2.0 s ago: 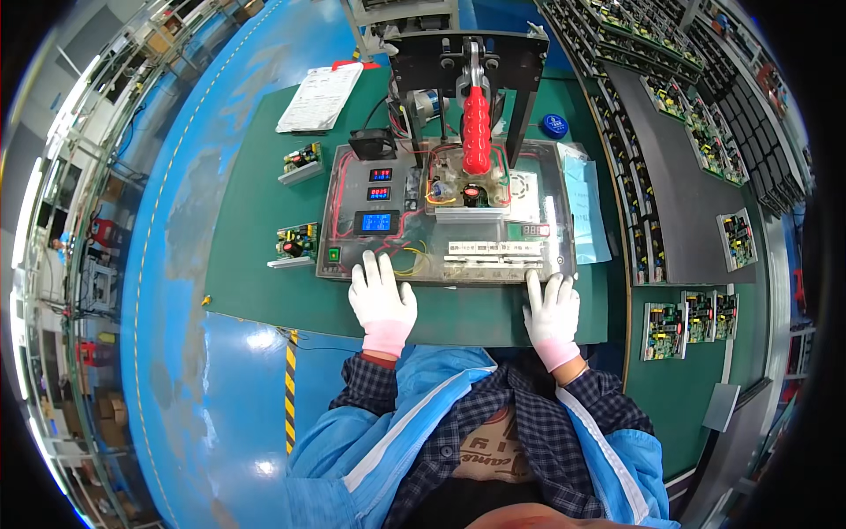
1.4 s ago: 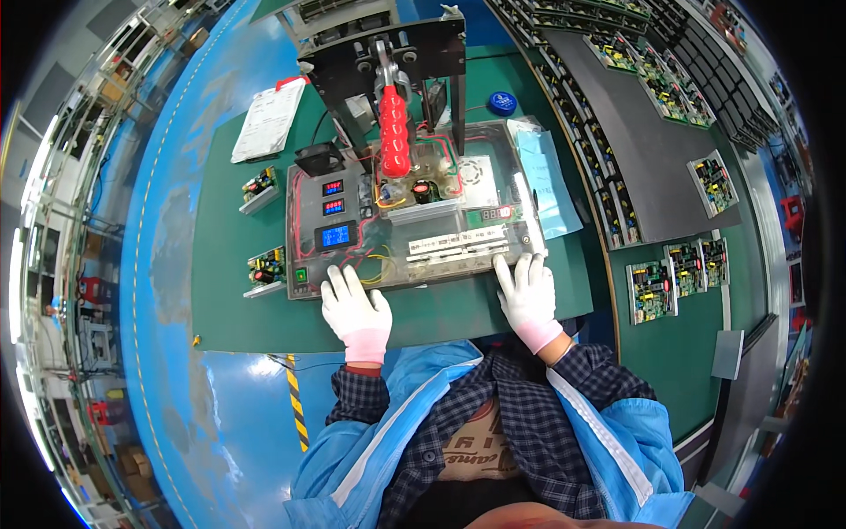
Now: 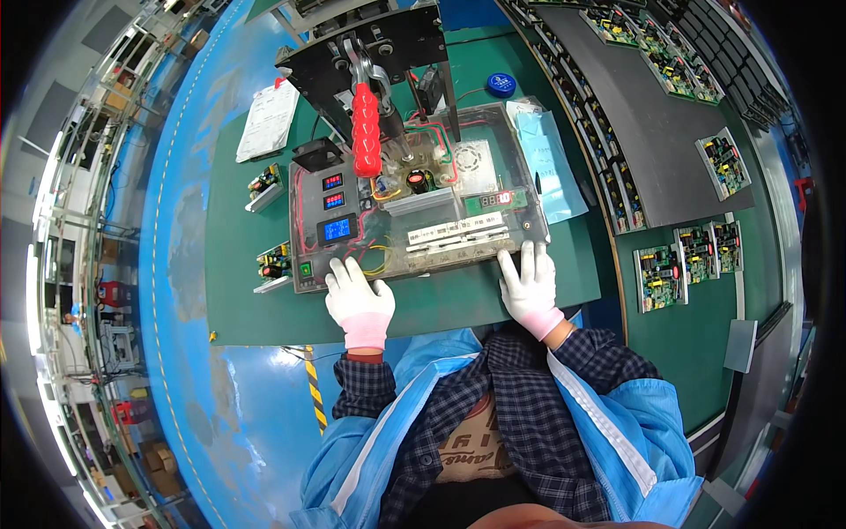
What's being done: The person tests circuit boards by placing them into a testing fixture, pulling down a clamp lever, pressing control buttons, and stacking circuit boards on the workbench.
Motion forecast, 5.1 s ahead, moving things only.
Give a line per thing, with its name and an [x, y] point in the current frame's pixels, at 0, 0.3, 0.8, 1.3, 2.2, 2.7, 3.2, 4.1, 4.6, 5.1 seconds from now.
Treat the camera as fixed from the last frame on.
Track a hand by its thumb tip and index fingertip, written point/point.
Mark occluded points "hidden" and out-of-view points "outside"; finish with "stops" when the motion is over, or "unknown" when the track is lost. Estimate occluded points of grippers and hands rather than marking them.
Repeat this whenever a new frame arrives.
red-handled clamp lever: [366, 131] [366, 131] [366, 131] [366, 131] outside [349, 6] [341, 2] stops
green circuit board with heat sink: [418, 184] [418, 184] [418, 184] [418, 184] [418, 184] [418, 184] [412, 178] [549, 282] [719, 440] outside
left hand: [374, 285]/[346, 261] [376, 284]/[348, 262] [379, 280]/[349, 259] [383, 280]/[346, 261] [357, 273]/[327, 255] [356, 276]/[327, 256] unknown
right hand: [507, 276]/[502, 248] [506, 280]/[504, 251] [507, 278]/[505, 249] [511, 281]/[511, 249] [328, 46]/[338, 34] outside/[354, 0] [402, 220]/[394, 201] [551, 319]/[554, 314] [683, 443]/[692, 446] outside

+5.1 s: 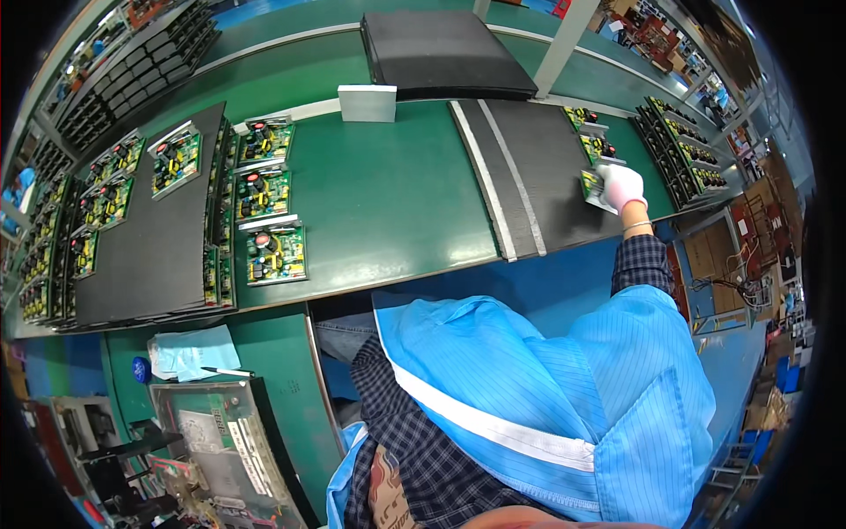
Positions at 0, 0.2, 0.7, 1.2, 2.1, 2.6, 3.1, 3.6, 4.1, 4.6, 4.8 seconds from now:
red-handled clamp lever: hidden hidden hidden hidden hidden hidden [117, 521] outside outside stops
green circuit board with heat sink: [598, 189] [604, 184] [585, 211] [585, 211] hidden hidden hidden hidden hidden hidden hidden
green circuit board with heat sink: [275, 253] [275, 253] [275, 253] [279, 260] [243, 483] [232, 475] [216, 470] [219, 467] [224, 464] stops
left hand: [286, 517]/[273, 520] [295, 526]/outside outside outside [300, 483]/[278, 487] [272, 453]/[245, 462] [261, 444]/[228, 457] [264, 444]/[230, 458] [269, 441]/[232, 456] unknown
right hand: [606, 194]/[604, 181] [610, 193]/[611, 185] [384, 173]/[366, 161] [274, 237]/[260, 239] [245, 479]/[232, 469] [174, 528]/[160, 524] unknown

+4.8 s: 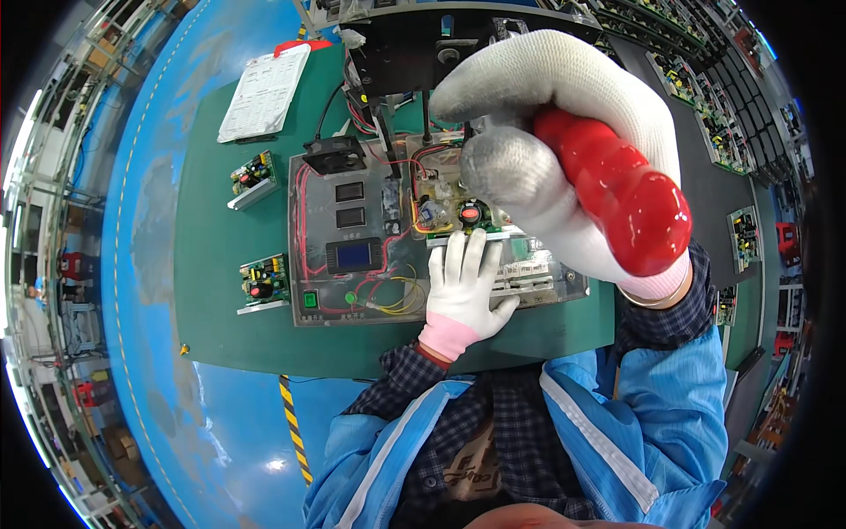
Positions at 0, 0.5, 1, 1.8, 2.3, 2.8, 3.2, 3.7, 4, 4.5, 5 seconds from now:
red-handled clamp lever: [613, 185] [607, 192] [607, 195] [603, 199] [620, 179] [592, 209] [608, 155] [610, 126] [603, 155] [612, 196] [607, 202]
right hand: [468, 183]/[450, 124] [459, 190]/[447, 124] [456, 177]/[444, 117] [462, 206]/[447, 130] [463, 181]/[448, 124] [460, 171]/[449, 134] [439, 129]/[439, 103] [440, 126]/[441, 100] [446, 149]/[447, 121] [458, 164]/[457, 134] [451, 185]/[456, 143]

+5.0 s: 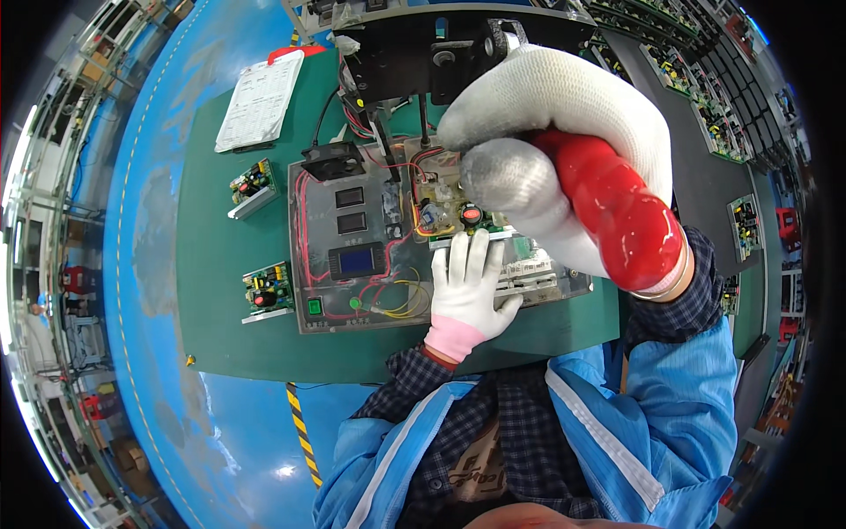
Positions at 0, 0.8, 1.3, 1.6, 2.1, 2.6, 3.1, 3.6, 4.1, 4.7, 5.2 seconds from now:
red-handled clamp lever: [611, 205] [542, 238] [526, 213] [522, 212] [520, 197] stops
left hand: [514, 303]/[497, 248] [513, 295]/[496, 241] [485, 287]/[451, 248] [382, 298]/[332, 285] [376, 301]/[327, 290] [372, 299]/[323, 291] [449, 210]/[412, 172] [449, 200]/[421, 164] [455, 203]/[427, 167] [468, 206]/[436, 171] [467, 206]/[436, 171]
right hand: [453, 192]/[456, 148] [455, 176]/[449, 158] [466, 130]/[452, 133] [464, 159]/[450, 134] [534, 301]/[539, 258] [555, 301]/[573, 270] stops

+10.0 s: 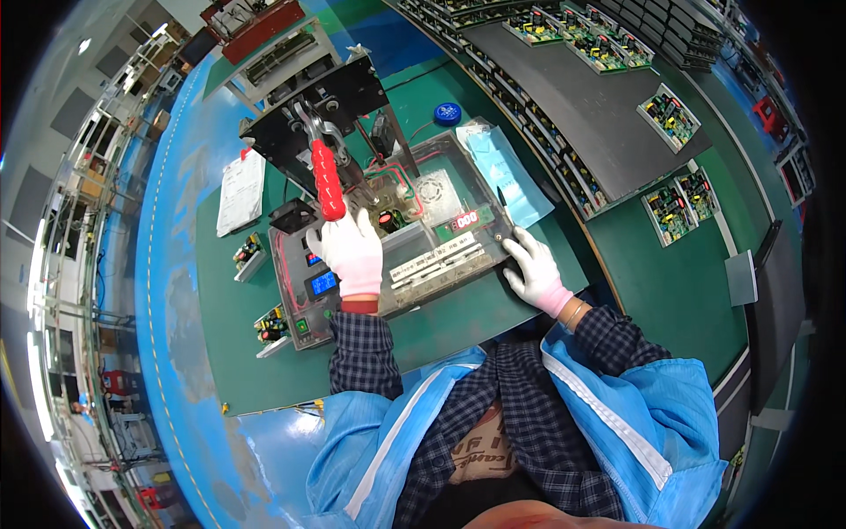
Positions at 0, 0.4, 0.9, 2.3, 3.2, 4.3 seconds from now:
left hand: [365, 217]/[345, 208] [451, 303]/[423, 275] [485, 325]/[459, 295] [507, 330]/[480, 303] [506, 327]/[484, 301] [503, 328]/[487, 306]

